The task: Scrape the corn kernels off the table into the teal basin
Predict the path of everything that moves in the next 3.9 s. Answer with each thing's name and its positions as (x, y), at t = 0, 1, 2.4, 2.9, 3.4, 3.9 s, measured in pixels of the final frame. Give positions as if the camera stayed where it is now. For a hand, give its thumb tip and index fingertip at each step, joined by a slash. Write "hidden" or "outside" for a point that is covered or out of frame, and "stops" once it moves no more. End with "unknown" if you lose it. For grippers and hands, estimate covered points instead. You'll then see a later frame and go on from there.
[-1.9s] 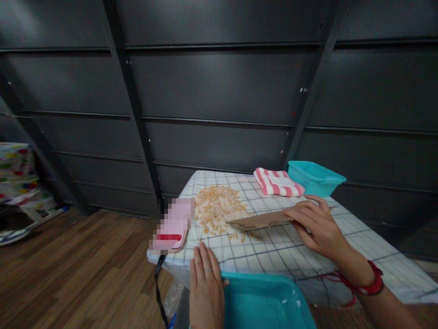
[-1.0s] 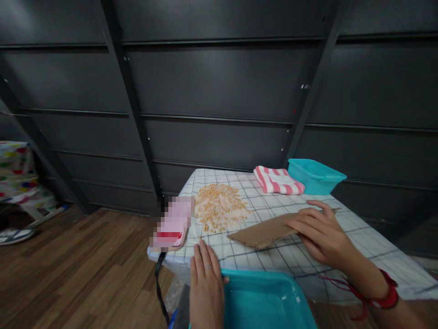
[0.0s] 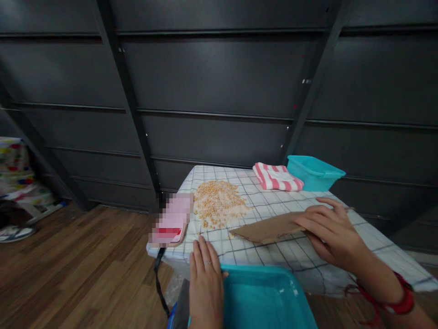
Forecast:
brown cardboard strip: (285, 225) (288, 221) (300, 229) (319, 237) (313, 260) (314, 273)
right hand: (309, 226)/(290, 224) (309, 222)/(294, 221) (323, 232)/(304, 230) (338, 242)/(314, 233) (325, 266)/(295, 249) (338, 282)/(308, 271)

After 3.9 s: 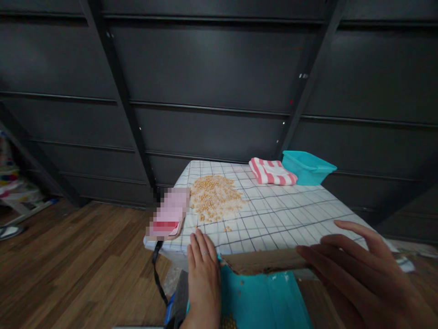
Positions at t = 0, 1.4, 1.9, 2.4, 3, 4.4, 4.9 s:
brown cardboard strip: (305, 257) (329, 262) (287, 225) (285, 227) (282, 240) (282, 207) (251, 173)
right hand: (326, 265)/(299, 255) (357, 272)/(329, 264) (298, 226)/(277, 223) (294, 228)/(276, 226) (303, 241)/(281, 245) (293, 207)/(277, 204) (258, 173)/(245, 168)

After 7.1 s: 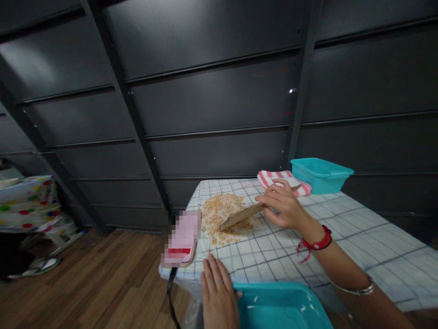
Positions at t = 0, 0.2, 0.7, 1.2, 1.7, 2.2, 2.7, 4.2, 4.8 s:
brown cardboard strip: (258, 207) (255, 210) (260, 219) (266, 229) (270, 227) (282, 227) (281, 228) (309, 245) (320, 279)
left hand: (229, 282)/(220, 260) (229, 282)/(219, 260) (229, 282)/(220, 260) (230, 283)/(221, 260) (229, 283)/(218, 260) (229, 285)/(217, 260) (229, 284)/(218, 261) (223, 289)/(218, 261) (221, 287)/(217, 261)
right hand: (264, 206)/(253, 203) (264, 209)/(251, 206) (271, 220)/(256, 216) (277, 228)/(261, 225) (283, 228)/(268, 225) (294, 227)/(281, 223) (292, 227)/(279, 223) (320, 245)/(304, 242) (344, 283)/(314, 274)

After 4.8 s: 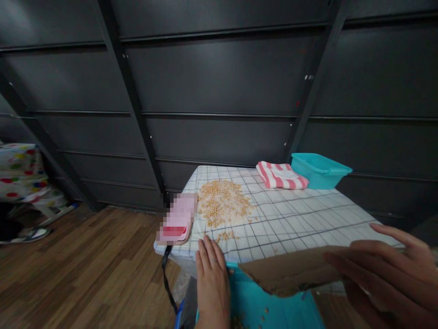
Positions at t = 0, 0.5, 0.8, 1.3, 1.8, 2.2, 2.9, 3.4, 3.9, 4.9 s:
brown cardboard strip: (325, 265) (348, 243) (335, 249) (335, 259) (335, 267) (348, 247) (344, 235) (326, 225) (329, 232) (319, 226)
right hand: (348, 271)/(321, 260) (358, 243)/(341, 232) (337, 252)/(316, 240) (353, 270)/(331, 255) (345, 277)/(323, 261) (359, 254)/(340, 241) (343, 233)/(329, 224) (322, 221)/(310, 215) (326, 230)/(313, 223) (313, 223)/(302, 218)

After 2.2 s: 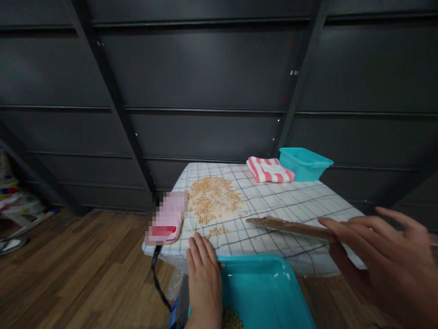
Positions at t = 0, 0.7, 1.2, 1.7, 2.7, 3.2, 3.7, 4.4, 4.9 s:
brown cardboard strip: (325, 233) (323, 222) (307, 214) (310, 221) (301, 215) (300, 220) (303, 233) (286, 219) (274, 221)
right hand: (335, 239)/(319, 228) (322, 220)/(310, 213) (304, 211)/(293, 206) (307, 218)/(296, 214) (296, 213)/(286, 210) (300, 220)/(288, 216) (310, 233)/(294, 230) (284, 218)/(275, 215) (274, 221)/(263, 219)

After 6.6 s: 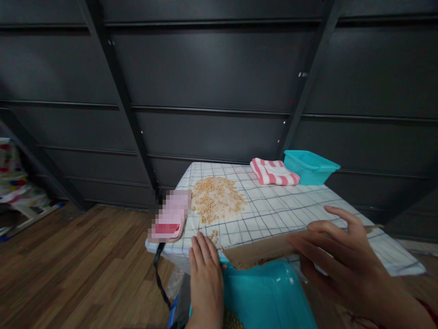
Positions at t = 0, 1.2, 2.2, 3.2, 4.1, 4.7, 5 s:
brown cardboard strip: (293, 243) (289, 225) (271, 222) (272, 228) (276, 228) (280, 233) (282, 235)
right hand: (302, 248)/(288, 244) (287, 226)/(278, 222) (274, 223)/(264, 220) (280, 232)/(269, 230) (286, 230)/(274, 227) (291, 236)/(278, 234) (295, 236)/(282, 234)

